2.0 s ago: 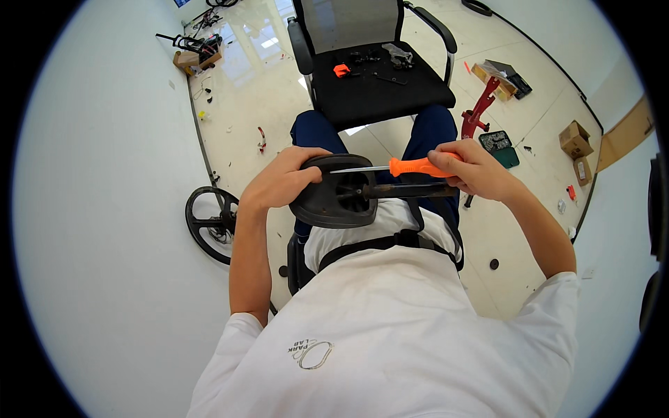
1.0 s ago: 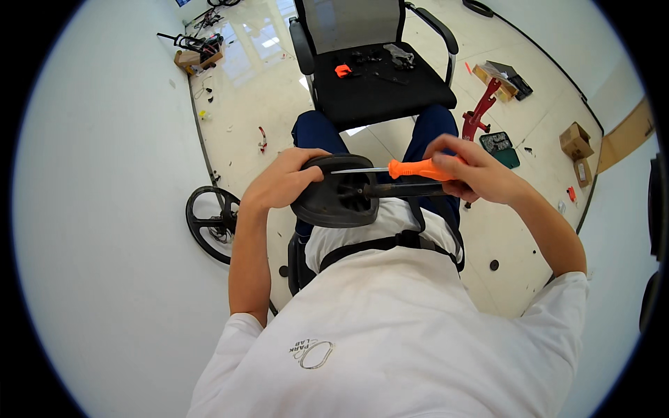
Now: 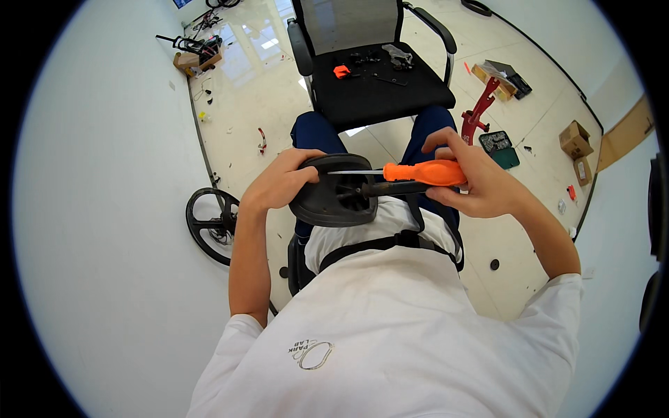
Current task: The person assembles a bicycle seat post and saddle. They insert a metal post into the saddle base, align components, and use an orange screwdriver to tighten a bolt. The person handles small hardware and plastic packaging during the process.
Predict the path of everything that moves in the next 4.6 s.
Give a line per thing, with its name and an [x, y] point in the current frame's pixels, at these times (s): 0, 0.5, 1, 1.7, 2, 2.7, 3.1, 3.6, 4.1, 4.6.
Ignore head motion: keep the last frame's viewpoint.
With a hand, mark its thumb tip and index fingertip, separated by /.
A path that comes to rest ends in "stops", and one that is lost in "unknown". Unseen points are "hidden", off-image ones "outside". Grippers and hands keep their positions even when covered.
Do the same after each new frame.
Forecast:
orange-handled screwdriver: [408, 172] [411, 173] [409, 171] [403, 168] [410, 165] [404, 175] [426, 180] [407, 209] [403, 214] [406, 216]
right hand: [433, 187]/[431, 162] [427, 180]/[425, 171] [455, 194]/[435, 159] [435, 165]/[432, 171] [440, 157]/[436, 159] [431, 178]/[433, 174] [456, 187]/[454, 175] [433, 223]/[435, 202] [427, 229]/[429, 209] [436, 223]/[433, 216]

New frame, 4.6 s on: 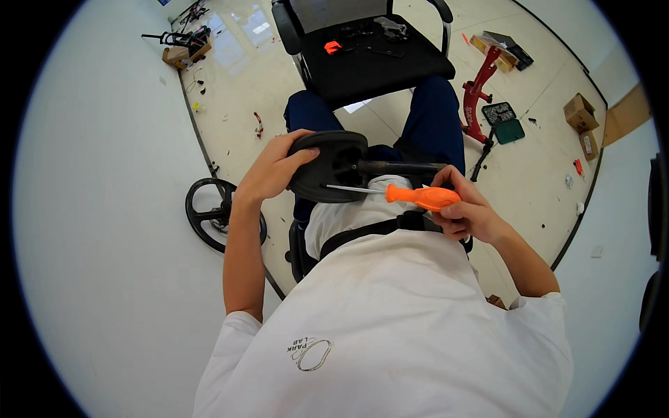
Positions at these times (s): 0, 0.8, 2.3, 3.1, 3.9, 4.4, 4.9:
black bicycle saddle with seat post: [330, 166] [334, 168] [332, 159] [330, 149] [327, 132] [335, 136] [333, 144]
orange-handled screwdriver: [407, 195] [409, 200] [415, 201] [425, 200] [521, 163] [519, 153] [514, 165]
left hand: [315, 149]/[321, 144] [321, 149]/[324, 142] [310, 142]/[313, 123] [310, 136]/[308, 116] [262, 120]/[270, 102] [255, 122]/[275, 110] [256, 131]/[269, 108]
right hand: [440, 202]/[436, 194] [435, 189]/[427, 207] [450, 212]/[444, 195] [460, 221]/[454, 194] [548, 181]/[541, 163] [544, 174]/[540, 150] [538, 187]/[539, 162]

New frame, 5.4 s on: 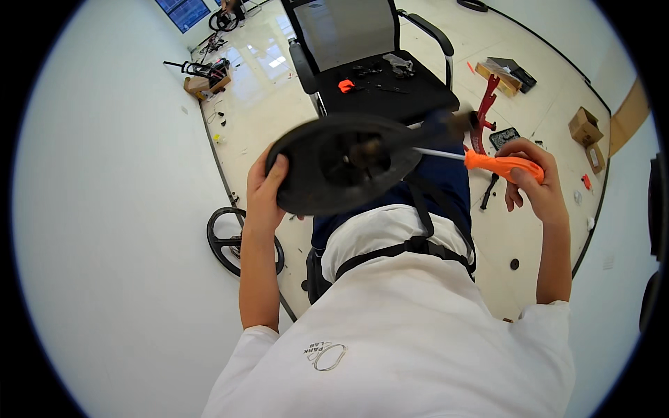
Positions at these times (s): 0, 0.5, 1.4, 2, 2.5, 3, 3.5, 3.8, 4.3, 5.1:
black bicycle saddle with seat post: [343, 164] [309, 137] [325, 151] [346, 165] [339, 165] [333, 158] [360, 147] [347, 140] [318, 135] [331, 120]
orange-handled screwdriver: [486, 163] [487, 91] [458, 134] [551, 130] [398, 228] [538, 115] [444, 166] [437, 179] [422, 178] [437, 147]
left hand: [280, 153]/[294, 140] [271, 140]/[284, 138] [292, 144]/[302, 147] [298, 152]/[308, 167] [291, 152]/[302, 155] [301, 156]/[302, 139] [311, 175]/[327, 154] [307, 148]/[285, 125] [352, 139]/[348, 151] [344, 142]/[340, 127]
right hand: [513, 167]/[501, 153] [473, 113]/[462, 91] [448, 141]/[447, 147] [544, 120]/[539, 127] [447, 171]/[441, 163] [532, 116]/[528, 111] [427, 178]/[422, 168] [423, 198]/[416, 189] [412, 188]/[415, 181] [457, 128]/[461, 133]

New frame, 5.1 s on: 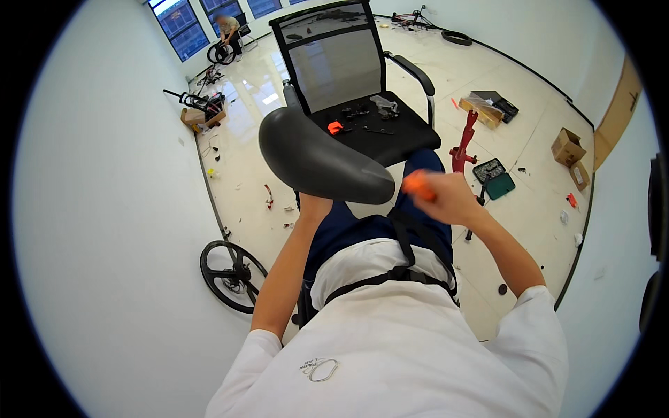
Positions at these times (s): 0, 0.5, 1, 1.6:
black bicycle saddle with seat post: [322, 162] [330, 170] [323, 170] [336, 161]
orange-handled screwdriver: [416, 185] [448, 85] [443, 116] [366, 121]
left hand: [334, 182]/[330, 168] [329, 183]/[339, 173] [318, 175]/[329, 191] [346, 175]/[345, 164]
right hand: [435, 166]/[439, 171] [413, 106]/[418, 111] [423, 122]/[426, 126] [383, 139]/[381, 149]

